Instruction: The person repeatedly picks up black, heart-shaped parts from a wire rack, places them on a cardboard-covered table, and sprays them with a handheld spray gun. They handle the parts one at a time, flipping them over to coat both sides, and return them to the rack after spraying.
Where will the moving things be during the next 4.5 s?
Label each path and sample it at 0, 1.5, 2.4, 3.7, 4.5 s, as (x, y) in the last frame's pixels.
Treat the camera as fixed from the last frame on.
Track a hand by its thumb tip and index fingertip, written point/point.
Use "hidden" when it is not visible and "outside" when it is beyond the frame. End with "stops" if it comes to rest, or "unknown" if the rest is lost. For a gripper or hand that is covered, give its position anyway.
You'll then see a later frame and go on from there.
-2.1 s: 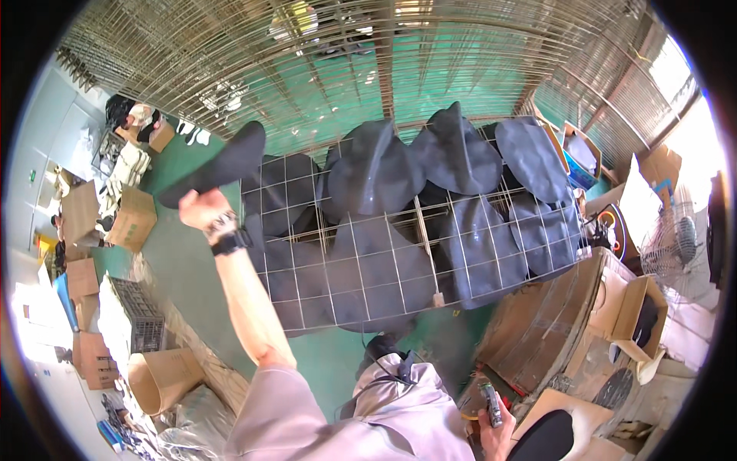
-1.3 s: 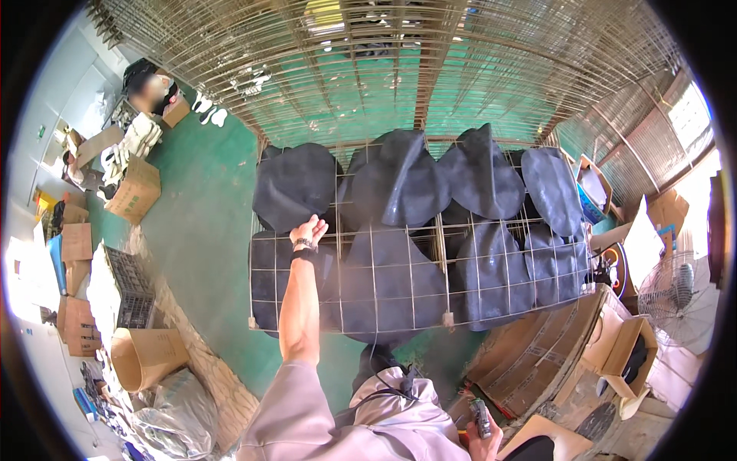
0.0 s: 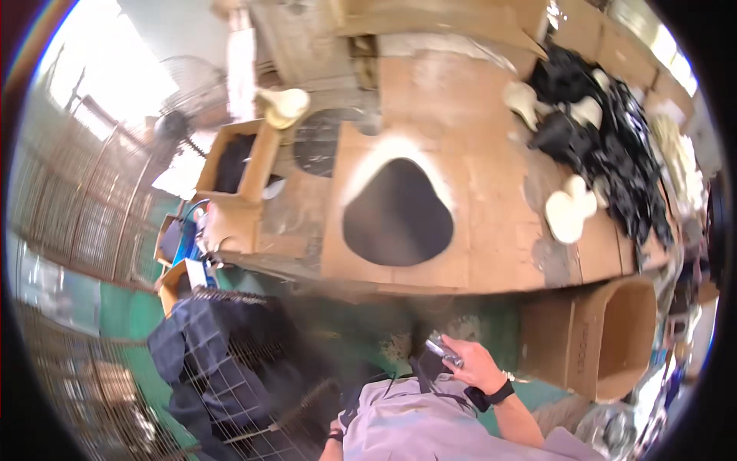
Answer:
metal spray gun: (443, 352) (470, 376) (449, 381) (473, 372) (497, 383)
left hand: (348, 411)/(345, 407) (343, 288)/(349, 279) (316, 348)/(320, 345) (323, 344)/(325, 340) (325, 303)/(328, 298)
right hand: (449, 363)/(447, 338) (462, 392)/(478, 356) (446, 396)/(457, 357) (471, 386)/(482, 347) (482, 400)/(501, 364)

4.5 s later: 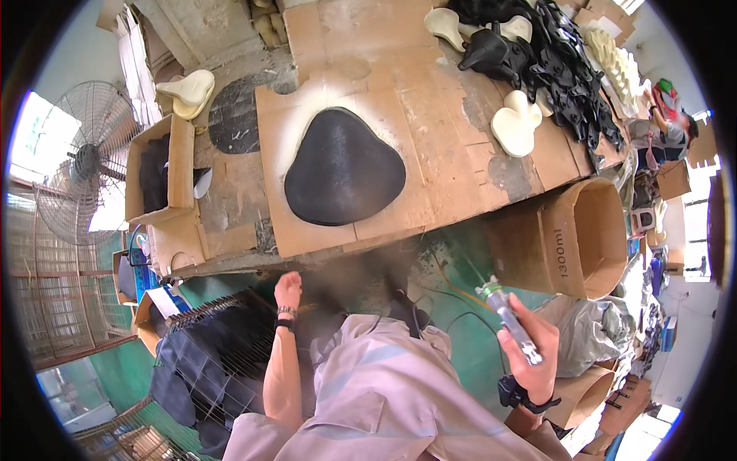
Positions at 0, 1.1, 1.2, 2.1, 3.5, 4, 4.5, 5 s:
black heart-shaped saddle cover: (343, 171) (363, 160) (380, 157) (274, 259) outside outside outside outside
metal spray gun: (509, 319) (527, 295) (528, 289) (440, 168) (438, 207) stops
left hand: (295, 283)/(296, 277) (301, 170)/(299, 170) (295, 150)/(298, 142) (236, 304)/(222, 272) (325, 460)/(311, 455) outside (417, 453)/(420, 453) (413, 451)/(412, 449)
right hand: (500, 341)/(509, 302) (491, 318)/(501, 283) (491, 312)/(499, 280) (440, 193)/(441, 168) (314, 413)/(308, 410) outside outside outside/(347, 459)

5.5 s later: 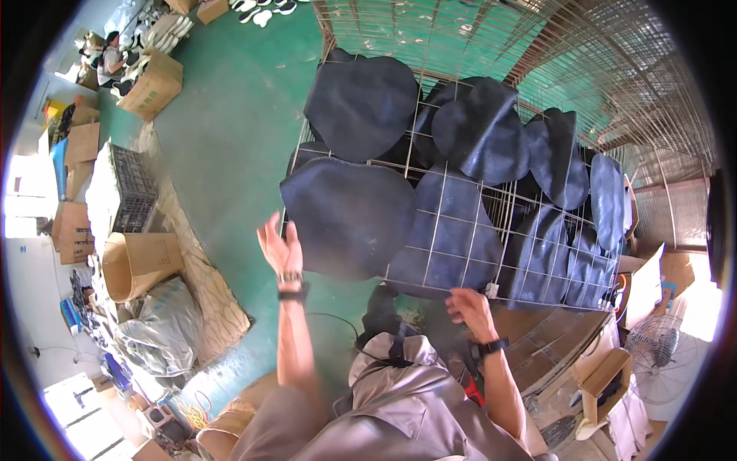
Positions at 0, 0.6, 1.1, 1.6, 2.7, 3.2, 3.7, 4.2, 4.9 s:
black heart-shaped saddle cover: (348, 217) (335, 212) (326, 207) (320, 191) (317, 192) (320, 205) stops
left hand: (290, 226)/(277, 216) (286, 169)/(283, 161) (273, 174)/(269, 155) (254, 158)/(253, 156) (266, 169)/(255, 155) (257, 176)/(247, 166) (258, 172)/(244, 167) (246, 172)/(246, 168) (238, 172)/(242, 168)
right hand: (456, 298)/(452, 293) (471, 349)/(468, 342) (461, 357)/(459, 351) (455, 389)/(454, 384) (437, 419)/(434, 415) (463, 398)/(459, 395) (465, 393)/(463, 390) (462, 392)/(460, 387) (469, 381)/(467, 377)

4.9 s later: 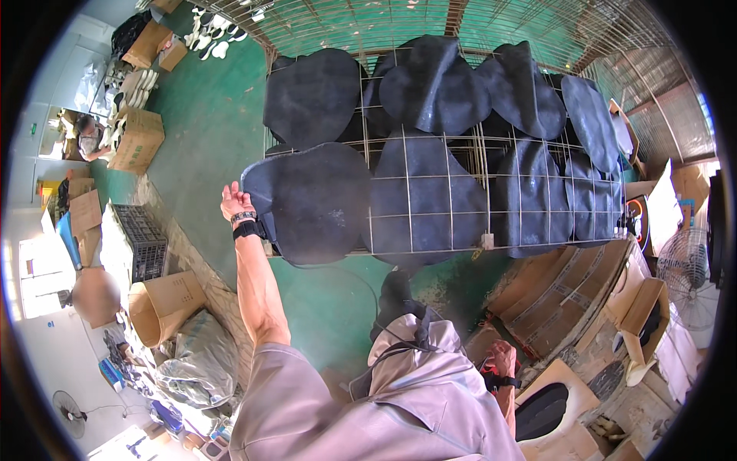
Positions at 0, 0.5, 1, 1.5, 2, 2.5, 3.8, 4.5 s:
left hand: (224, 188)/(227, 184) (236, 185)/(229, 181) (247, 180)/(234, 180) (233, 179)/(239, 183) (217, 199)/(226, 197) (242, 239)/(257, 223) (523, 452)/(519, 446) (551, 406)/(547, 402)
right hand: (495, 347)/(493, 342) (495, 340)/(492, 335) (478, 303)/(479, 295) (374, 196)/(377, 204) (377, 200)/(381, 207) (393, 212)/(392, 204) outside/(506, 459) outside

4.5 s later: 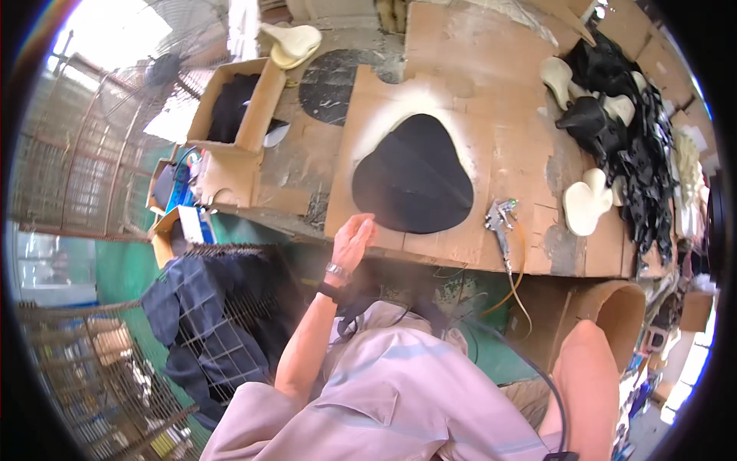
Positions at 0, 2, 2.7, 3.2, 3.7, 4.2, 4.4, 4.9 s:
left hand: (369, 221)/(373, 218) (391, 226)/(383, 215) (391, 224)/(384, 215) (389, 222)/(383, 213) (394, 226)/(390, 219) (396, 216)/(392, 209) stops
right hand: (520, 449)/(513, 444) (405, 186)/(403, 177) (442, 180)/(444, 165) (417, 224)/(417, 218) (447, 183)/(446, 182) (465, 168)/(461, 168) (468, 161)/(462, 160) (474, 155)/(465, 147)

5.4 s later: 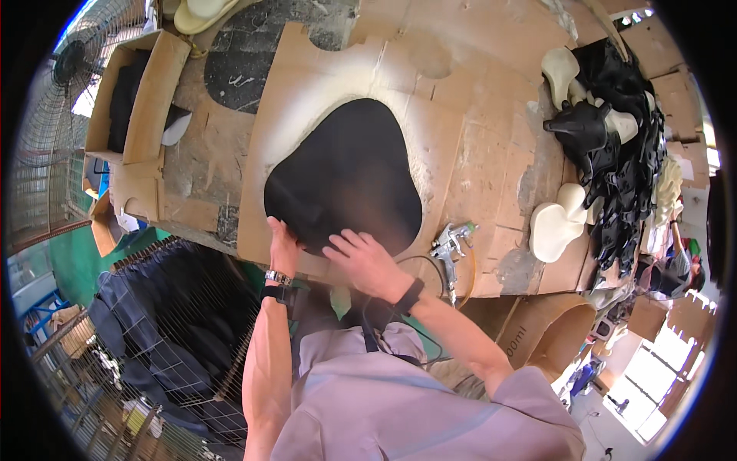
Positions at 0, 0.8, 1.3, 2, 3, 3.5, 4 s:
metal spray gun: (449, 251) (452, 242) (443, 359) outside outside outside outside
left hand: (272, 218)/(296, 215) (323, 249)/(316, 232) (321, 229)/(311, 214) (258, 314)/(257, 319) (285, 253)/(291, 247) (281, 250)/(288, 242) (252, 310)/(256, 304)
right hand: (349, 265)/(332, 249) (442, 261)/(454, 246) (439, 356)/(450, 345) outside/(401, 459) outside/(428, 460) outside outside

